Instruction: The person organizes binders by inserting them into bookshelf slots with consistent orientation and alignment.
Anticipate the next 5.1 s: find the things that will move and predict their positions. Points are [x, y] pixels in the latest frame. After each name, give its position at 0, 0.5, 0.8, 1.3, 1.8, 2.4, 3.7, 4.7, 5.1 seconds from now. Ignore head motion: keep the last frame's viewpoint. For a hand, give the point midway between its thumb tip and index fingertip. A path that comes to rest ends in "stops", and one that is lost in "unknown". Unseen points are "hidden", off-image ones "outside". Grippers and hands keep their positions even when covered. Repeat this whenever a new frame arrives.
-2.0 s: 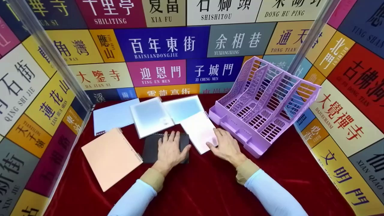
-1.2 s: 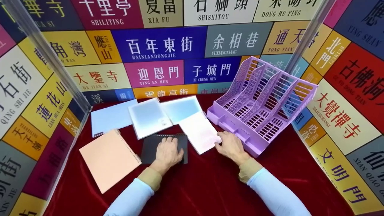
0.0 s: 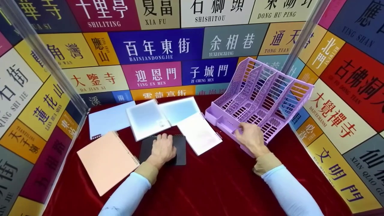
black spiral notebook: [163, 150] [163, 150] [163, 150] [163, 150] [164, 151] [165, 150] [168, 148] [184, 129] [194, 125]
left hand: [175, 141] [175, 138] [175, 137] [177, 139] [175, 142] [174, 141] [176, 136] [189, 119] [196, 116]
right hand: [241, 126] [259, 122] [266, 122] [279, 118] [276, 134] stops

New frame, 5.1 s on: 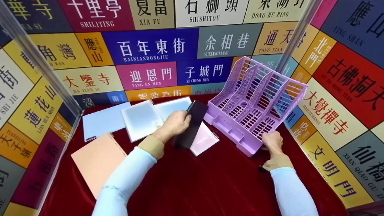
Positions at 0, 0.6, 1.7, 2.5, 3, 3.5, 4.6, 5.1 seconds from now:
black spiral notebook: [191, 125] [208, 118] [240, 111] [265, 102] [272, 103] [274, 106] [265, 123] [273, 120]
left hand: [192, 116] [206, 112] [236, 109] [260, 109] [268, 112] [269, 116] [264, 128] [267, 128]
right hand: [269, 134] [269, 134] [270, 134] [267, 132] [266, 134] [264, 133] [259, 137] [259, 138]

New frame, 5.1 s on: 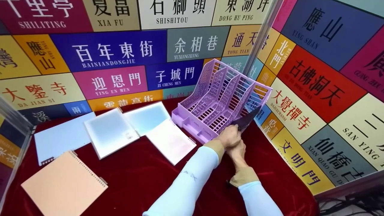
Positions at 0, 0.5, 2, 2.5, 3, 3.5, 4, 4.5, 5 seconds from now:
left hand: [241, 129] [239, 130] [193, 134] [185, 137] [184, 138] [182, 136] stops

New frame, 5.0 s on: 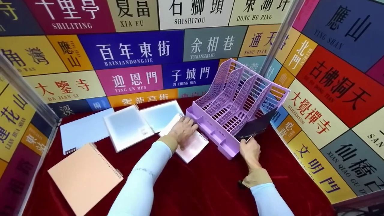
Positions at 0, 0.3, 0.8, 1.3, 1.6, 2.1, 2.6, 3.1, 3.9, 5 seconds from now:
pale pink spiral notebook: [184, 139] [184, 138] [183, 138] [182, 137] [185, 131] [190, 124] [211, 111] [230, 102] [246, 104] [257, 110]
left hand: [193, 135] [193, 133] [187, 129] [185, 128] [188, 124] [196, 118] [213, 105] [228, 101] [242, 105] [254, 110]

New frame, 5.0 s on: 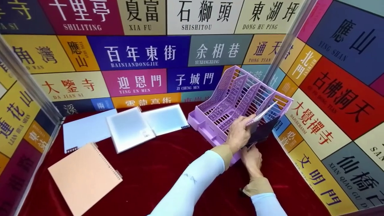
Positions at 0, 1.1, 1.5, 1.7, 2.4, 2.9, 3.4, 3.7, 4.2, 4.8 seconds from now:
pale pink spiral notebook: [260, 118] [258, 113] [257, 115] [257, 117] [263, 129] [262, 129] [261, 129] stops
left hand: [256, 117] [253, 114] [252, 123] [250, 130] [252, 139] [251, 140] [253, 140] [252, 142] [243, 144] [216, 137]

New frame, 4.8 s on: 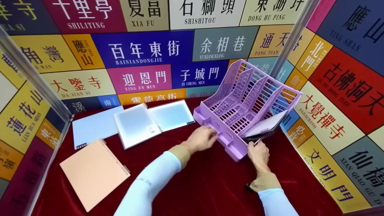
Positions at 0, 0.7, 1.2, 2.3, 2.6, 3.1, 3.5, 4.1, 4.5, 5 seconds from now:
left hand: [222, 132] [188, 125] [161, 126] [108, 143] [98, 152] [87, 161] [83, 166] [78, 168] [80, 171] [81, 168]
right hand: [257, 141] [256, 141] [255, 141] [251, 141] [235, 135] [186, 136] [148, 150] [128, 162] [124, 166] [118, 172]

